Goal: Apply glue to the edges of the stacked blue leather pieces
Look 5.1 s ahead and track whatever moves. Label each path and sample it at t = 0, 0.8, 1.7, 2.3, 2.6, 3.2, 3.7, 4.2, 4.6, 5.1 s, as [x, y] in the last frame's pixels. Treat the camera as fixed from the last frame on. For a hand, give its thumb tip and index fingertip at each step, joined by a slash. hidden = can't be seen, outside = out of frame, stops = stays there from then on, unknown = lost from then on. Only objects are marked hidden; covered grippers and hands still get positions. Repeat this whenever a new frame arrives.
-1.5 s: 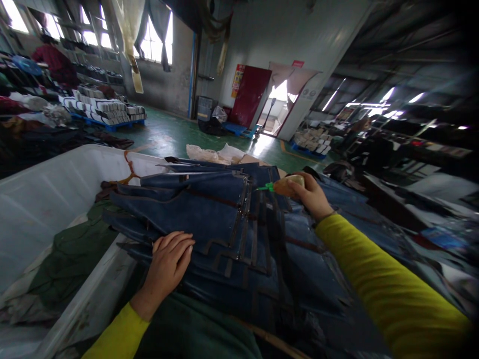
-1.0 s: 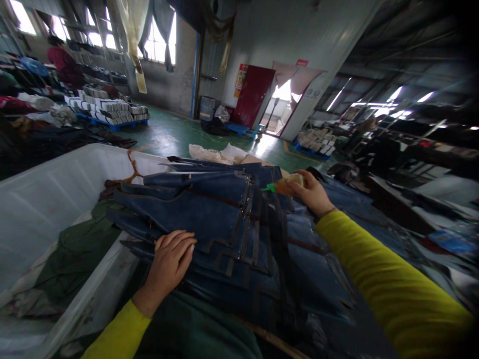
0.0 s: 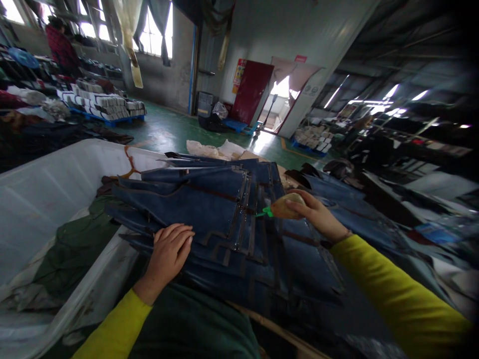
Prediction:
glue squeeze bottle with green nozzle: [285, 206] [286, 217] [291, 240] [293, 245] [287, 243] [284, 224] [283, 213] [280, 195] [280, 184] [290, 188]
right hand: [288, 201]/[286, 194] [290, 213]/[287, 202] [294, 238]/[289, 220] [296, 246]/[291, 225] [291, 247]/[287, 224] [286, 227]/[287, 208] [285, 218]/[289, 200] [279, 200]/[285, 185] [278, 187]/[285, 173] [291, 184]/[293, 176]

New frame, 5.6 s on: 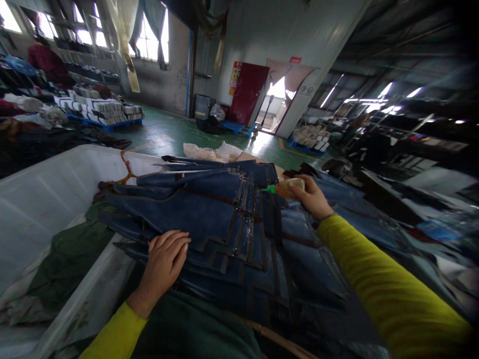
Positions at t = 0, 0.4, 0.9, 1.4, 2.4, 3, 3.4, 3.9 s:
glue squeeze bottle with green nozzle: [287, 188] [290, 203] [288, 195] [292, 209] [303, 245] [301, 250] [301, 241] [292, 222]
right hand: [289, 185]/[293, 178] [293, 197]/[290, 190] [288, 193]/[292, 183] [295, 205]/[292, 195] [308, 245]/[299, 225] [305, 252]/[298, 229] [304, 244]/[299, 222] [295, 228]/[295, 208]

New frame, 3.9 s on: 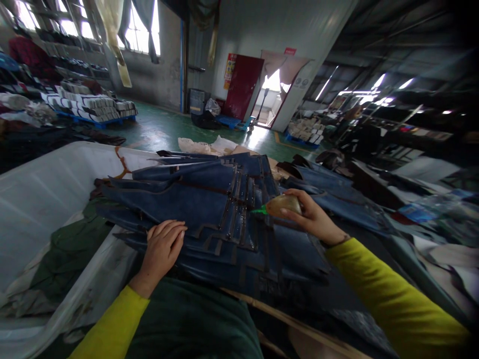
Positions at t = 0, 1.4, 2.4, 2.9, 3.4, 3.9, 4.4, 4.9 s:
glue squeeze bottle with green nozzle: [281, 207] [276, 180] [291, 189] [292, 202] [293, 203] [297, 216] [306, 237] [312, 257]
right hand: [283, 212]/[284, 194] [278, 180]/[281, 169] [290, 186]/[294, 178] [294, 197]/[291, 188] [294, 199]/[292, 190] [298, 211]/[294, 200] [311, 238]/[303, 221] [316, 256]/[306, 233]

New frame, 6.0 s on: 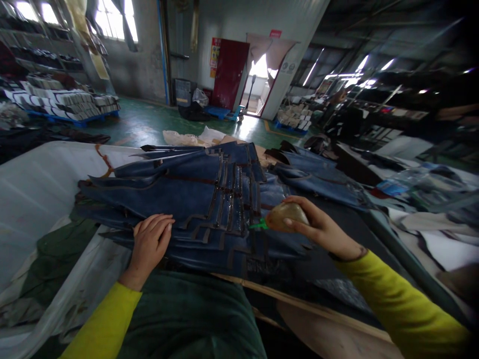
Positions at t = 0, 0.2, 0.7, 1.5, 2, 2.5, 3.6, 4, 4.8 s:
glue squeeze bottle with green nozzle: [284, 217] [281, 206] [279, 201] [272, 175] [281, 185] [284, 177] [292, 202] [292, 204] [298, 217]
right hand: [287, 221]/[284, 202] [282, 212]/[283, 194] [279, 206]/[282, 188] [271, 178]/[276, 164] [286, 177]/[282, 172] [285, 175]/[289, 167] [293, 196]/[290, 188] [295, 198]/[291, 190] [302, 212]/[295, 202]

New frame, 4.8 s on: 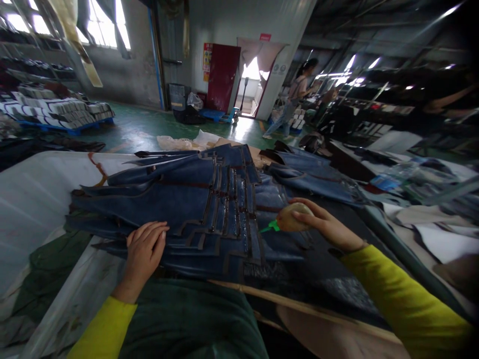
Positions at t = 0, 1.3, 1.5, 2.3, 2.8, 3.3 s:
glue squeeze bottle with green nozzle: [292, 217] [293, 227] [291, 224] [285, 215] [277, 192] hidden
right hand: [295, 213]/[288, 202] [293, 225]/[292, 207] [293, 223]/[291, 205] [288, 215]/[289, 200] [279, 197]/[283, 183] unknown

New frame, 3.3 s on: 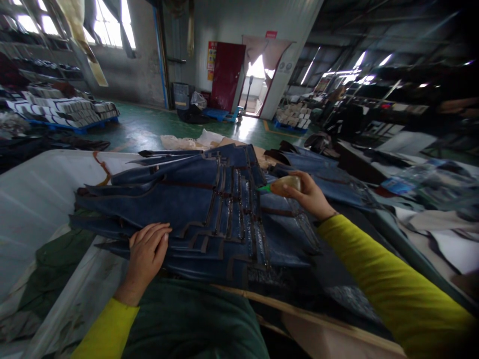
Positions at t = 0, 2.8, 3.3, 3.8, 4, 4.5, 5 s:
left hand: [165, 237]/[171, 231] [159, 191]/[159, 170] [182, 167]/[191, 150] [189, 161]/[196, 164] [190, 165]/[196, 170] [191, 164]/[194, 171] [191, 167]/[188, 175]

